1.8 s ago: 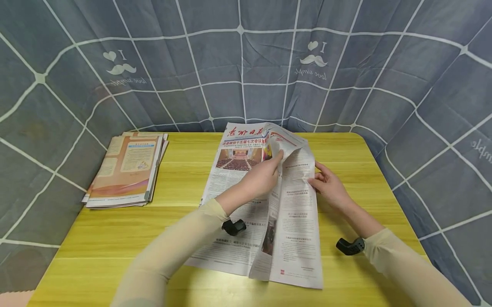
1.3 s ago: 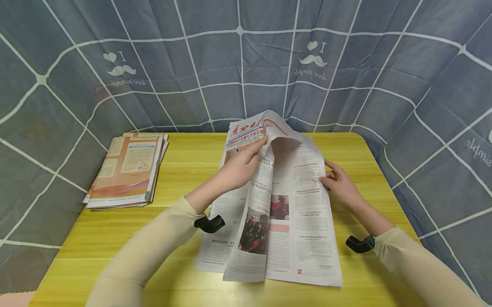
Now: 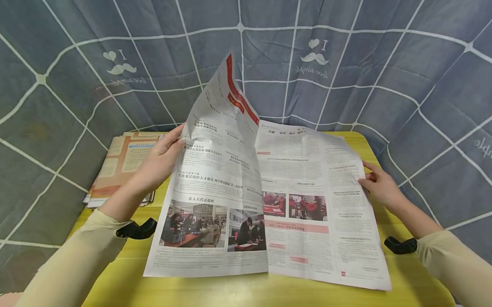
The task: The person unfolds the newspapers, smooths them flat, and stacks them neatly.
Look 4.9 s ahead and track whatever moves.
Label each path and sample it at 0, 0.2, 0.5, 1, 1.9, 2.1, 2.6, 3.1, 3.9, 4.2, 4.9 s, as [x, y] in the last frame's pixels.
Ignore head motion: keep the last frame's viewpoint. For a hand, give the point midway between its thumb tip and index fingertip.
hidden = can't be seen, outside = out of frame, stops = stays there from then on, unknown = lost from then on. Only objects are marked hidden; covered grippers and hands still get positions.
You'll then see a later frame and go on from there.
left hand: [183, 129] [173, 132] [167, 138] [167, 149] [169, 160] [169, 164] [171, 170] stops
right hand: [358, 169] [364, 171] [372, 172] [378, 173] [382, 175] [381, 175] [380, 180] [379, 181] [374, 181] stops

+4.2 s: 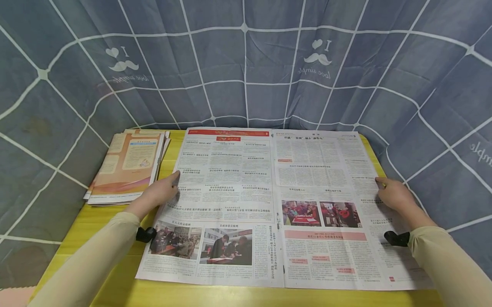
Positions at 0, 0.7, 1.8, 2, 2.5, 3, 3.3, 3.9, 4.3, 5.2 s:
newspaper with photos and red banner: [276, 198] [276, 199] [284, 207] stops
left hand: [174, 178] [175, 178] [173, 171] [172, 169] [168, 173] [159, 174] [140, 172] [111, 177] [108, 182] [110, 183]
right hand: [380, 183] [380, 186] [377, 176] [366, 171] [331, 171] [294, 174] [272, 177] [230, 185] [211, 188] [192, 185]

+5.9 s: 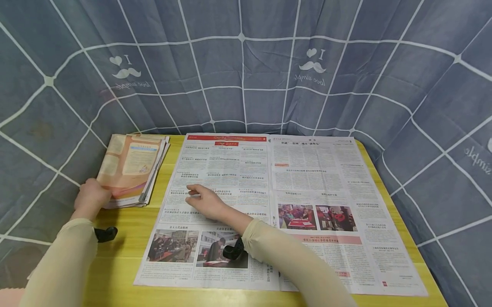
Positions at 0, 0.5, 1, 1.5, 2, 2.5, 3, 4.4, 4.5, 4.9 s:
newspaper with orange back page: [131, 166] [137, 158] [181, 148] [213, 155] [242, 160] [263, 169] [270, 177] [268, 183] stops
left hand: [96, 191] [107, 168] [149, 160] [186, 169] [216, 173] [237, 179] [244, 183] [244, 187] stops
right hand: [183, 192] [183, 189] [203, 165] [232, 163] [264, 166] [285, 175] [292, 183] [290, 188] stops

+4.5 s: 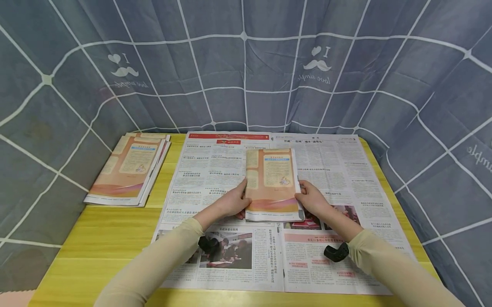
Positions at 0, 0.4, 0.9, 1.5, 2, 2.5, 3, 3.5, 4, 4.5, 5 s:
newspaper with orange back page: [271, 182] [272, 184] [272, 184] [272, 183] [272, 183] [272, 183] [271, 181] [267, 177] [253, 177] [247, 181] [246, 182]
left hand: [247, 187] [248, 188] [247, 188] [252, 197] [254, 199] unknown
right hand: [294, 187] [294, 186] [295, 186] [295, 185] [295, 184] [292, 184] [287, 196] [277, 187] [245, 180] [218, 194] [258, 184]

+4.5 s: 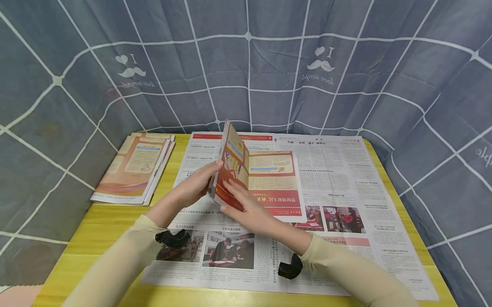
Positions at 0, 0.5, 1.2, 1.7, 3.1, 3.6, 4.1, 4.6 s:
newspaper with orange back page: [249, 181] [248, 182] [248, 183] [248, 183] [270, 188] stops
left hand: [222, 162] [205, 167] [196, 175] [195, 178] [214, 183] [213, 182] [213, 180] [210, 184]
right hand: [220, 193] [261, 184] [306, 175] [305, 177] [318, 189] stops

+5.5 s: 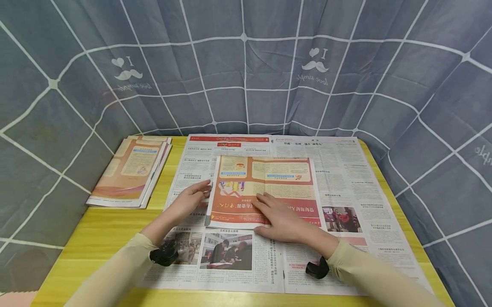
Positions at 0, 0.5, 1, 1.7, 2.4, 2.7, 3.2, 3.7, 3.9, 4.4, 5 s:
newspaper with orange back page: [266, 190] [266, 190] [265, 190] [265, 190] [264, 188] [265, 188] [265, 185] [263, 177] [263, 175] [265, 179] [266, 182]
left hand: [204, 186] [209, 192] [216, 196] [218, 198] [219, 189] [218, 188] [216, 174] [212, 161] [216, 162] [217, 158] [216, 156]
right hand: [251, 215] [246, 217] [247, 218] [261, 221] [300, 214] [310, 204] [306, 185] [304, 168] [305, 163] [308, 157] [310, 166]

